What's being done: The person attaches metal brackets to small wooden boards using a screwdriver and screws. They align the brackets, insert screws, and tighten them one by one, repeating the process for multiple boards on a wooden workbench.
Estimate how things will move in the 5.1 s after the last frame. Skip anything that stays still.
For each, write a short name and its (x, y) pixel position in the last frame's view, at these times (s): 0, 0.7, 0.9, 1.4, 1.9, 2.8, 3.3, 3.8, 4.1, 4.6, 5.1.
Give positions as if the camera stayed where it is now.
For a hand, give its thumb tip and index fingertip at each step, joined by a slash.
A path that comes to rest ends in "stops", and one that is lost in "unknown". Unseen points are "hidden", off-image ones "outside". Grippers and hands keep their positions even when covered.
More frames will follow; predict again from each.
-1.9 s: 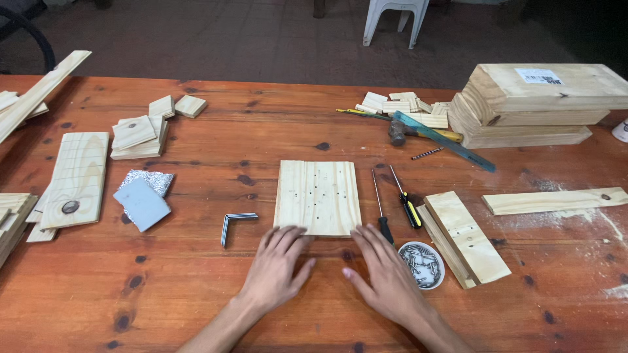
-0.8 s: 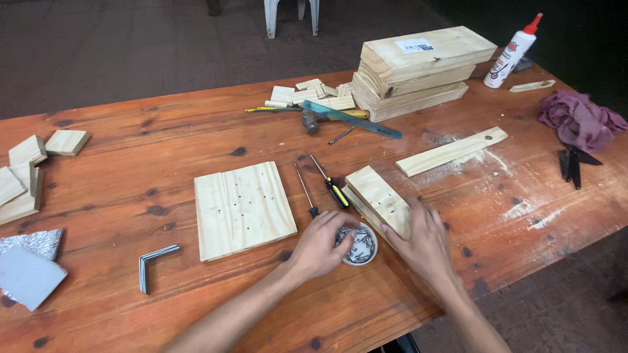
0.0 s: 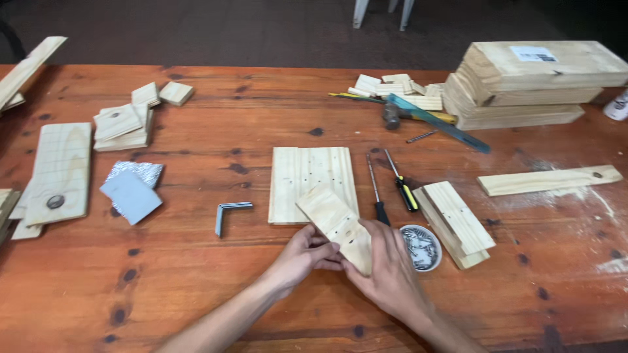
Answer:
small pine board with drilled holes and a knot: (339, 227) (322, 256) (321, 264) (316, 257) (322, 257) stops
metal L-shaped bracket: (220, 207) (220, 207) (220, 207) (220, 207) (220, 207) (312, 220) (324, 245) (323, 247) (323, 247) (323, 247) (325, 238)
left hand: (339, 245)/(336, 235) (312, 241)/(324, 241) (318, 244)/(323, 250) (288, 234)/(291, 234) (223, 229)/(205, 236) (295, 242)/(294, 257) (325, 272)/(310, 225) (324, 270)/(314, 238) (322, 269)/(316, 238) (323, 268)/(315, 235) (365, 278)/(353, 271)
right hand: (347, 262)/(361, 222) (327, 286)/(330, 230) (335, 285)/(327, 231) (324, 283)/(325, 234) (292, 270)/(291, 245) (321, 223)/(312, 209) (319, 233)/(327, 233) (317, 235)/(322, 234) (317, 235)/(320, 234) (320, 237)/(321, 229) (402, 247)/(401, 240)

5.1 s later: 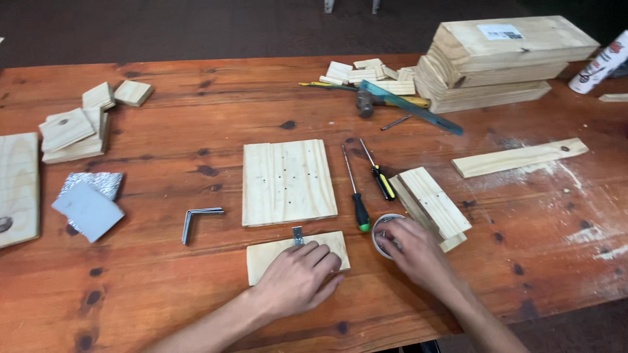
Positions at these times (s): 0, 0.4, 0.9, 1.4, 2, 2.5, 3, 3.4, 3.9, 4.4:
yellow and black screwdriver: (379, 173) (379, 173) (379, 173) (379, 173) (379, 173) (379, 173) (379, 173) (376, 168) (376, 179) (359, 210)
small metal screw: hidden hidden hidden hidden (347, 252) (323, 253) hidden hidden hidden hidden
left hand: (342, 276)/(329, 270) (341, 262)/(331, 259) (331, 263)/(323, 262) (334, 264)/(324, 262) (346, 268)/(337, 249) (327, 256)/(317, 249) (338, 257)/(335, 254) (328, 254)/(333, 251) (320, 252)/(327, 247) (294, 263)/(303, 259)
right hand: (379, 239)/(377, 232) (381, 233)/(385, 229) (381, 235)/(387, 232) (378, 232)/(389, 233) (350, 256)/(350, 257) (327, 252)/(327, 256) (380, 198)/(389, 193) (374, 188)/(389, 176) (382, 185)/(395, 189) (374, 189)/(377, 179)

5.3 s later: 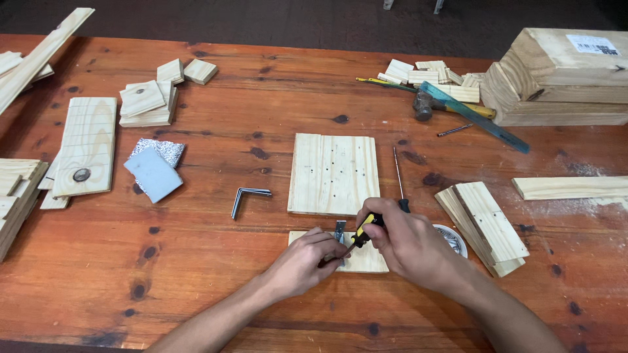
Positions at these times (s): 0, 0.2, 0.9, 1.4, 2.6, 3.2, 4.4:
yellow and black screwdriver: (363, 233) (364, 232) (361, 232) (388, 226) (422, 244) (418, 241) (369, 221)
left hand: (342, 261)/(343, 258) (341, 260)/(344, 257) (337, 264)/(336, 256) (338, 256)/(349, 251) (338, 263)/(335, 256) (339, 262)/(330, 250) (343, 263)/(342, 258)
right hand: (368, 228)/(364, 218) (367, 227)/(362, 218) (346, 246)/(350, 220) (374, 227)/(383, 217) (349, 262)/(361, 256) (340, 258)/(355, 255) (359, 214)/(356, 215)

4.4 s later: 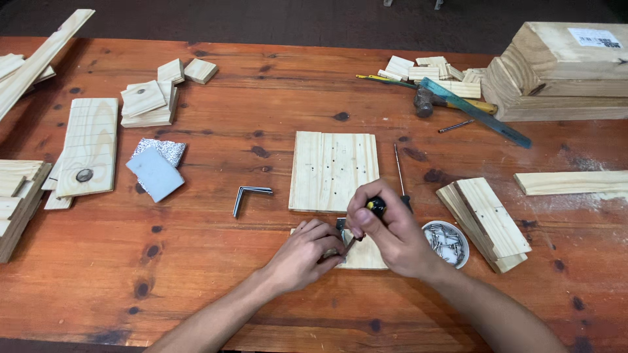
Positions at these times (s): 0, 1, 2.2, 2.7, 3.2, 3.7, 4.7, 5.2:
metal L-shaped bracket: (341, 231) (341, 235) (338, 259) stops
yellow and black screwdriver: (367, 218) (364, 223) hidden (354, 234) (352, 236) (343, 244) hidden hidden
left hand: (344, 260)/(343, 255) (342, 259)/(342, 255) (361, 254)/(342, 235) (363, 255)/(345, 234) (348, 240)/(350, 241) (342, 240)/(346, 238) (354, 247)/(330, 243) (352, 258)/(344, 233)
right hand: (358, 211)/(356, 211) (357, 221)/(355, 210) (329, 256)/(361, 219) (356, 248)/(369, 223) (364, 237)/(369, 229) (346, 242)/(350, 223) (326, 229)/(376, 231) (330, 245)/(347, 218)

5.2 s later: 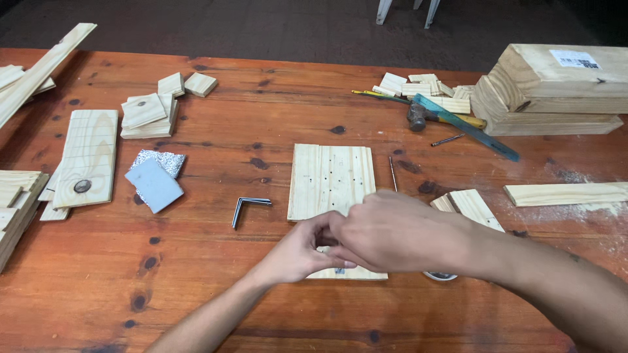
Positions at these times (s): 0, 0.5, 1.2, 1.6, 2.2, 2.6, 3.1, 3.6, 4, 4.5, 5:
left hand: (354, 267)/(346, 243) (349, 253)/(346, 259) (347, 249)/(345, 257) (345, 250)/(345, 249) (351, 248)/(339, 247) (357, 263)/(349, 240) (346, 251)/(342, 257) (348, 247)/(346, 249) (358, 254)/(346, 248) (354, 267)/(345, 250) (346, 259)/(346, 263)
right hand: (333, 254)/(349, 228) (376, 249)/(353, 254) (360, 245)/(365, 242) (359, 246)/(354, 234) (322, 258)/(345, 226) (338, 248)/(369, 236) (366, 237)/(361, 240) (338, 247)/(342, 231) (327, 226)/(369, 232) (342, 254)/(353, 236) (368, 249)/(347, 256)

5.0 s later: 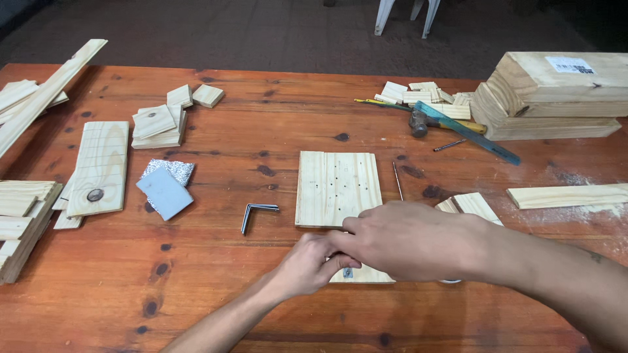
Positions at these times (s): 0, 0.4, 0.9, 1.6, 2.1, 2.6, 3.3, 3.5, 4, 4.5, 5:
small pine board with drilled holes and a knot: (346, 267) (346, 267) (346, 267) (346, 267) (346, 267) (347, 265) (340, 248) (338, 253) (335, 251) (312, 218) (314, 218)
metal L-shaped bracket: (347, 272) (347, 272) (347, 272) (347, 272) (347, 272) (347, 266) (339, 241) (336, 246) (339, 244) (317, 208) (320, 212)
yellow and black screwdriver: (354, 243) (355, 244) (356, 245) hidden hidden hidden hidden (371, 258) (390, 263) (371, 226) (374, 236)
small metal screw: (347, 274) (348, 273) (350, 272) (349, 270) (350, 272) (348, 271) (342, 253) (342, 259) (349, 254) (321, 220) (323, 221)
left hand: (355, 259)/(355, 264) (362, 261)/(351, 254) (352, 252)/(346, 259) (348, 257)/(341, 258) (351, 254)/(348, 249) (330, 289)/(324, 246) (329, 274)/(322, 232) (343, 260)/(322, 238) (335, 247)/(322, 245) (311, 217)/(304, 214) (314, 220)/(307, 215)
right hand: (377, 248)/(357, 256) (335, 244)/(369, 250) (358, 253)/(370, 239) (347, 244)/(352, 231) (350, 249)/(347, 232) (375, 244)/(371, 252) (377, 247)/(368, 246) (400, 272)/(373, 259) (424, 274)/(392, 262) (394, 230)/(382, 224) (379, 237)/(387, 257)

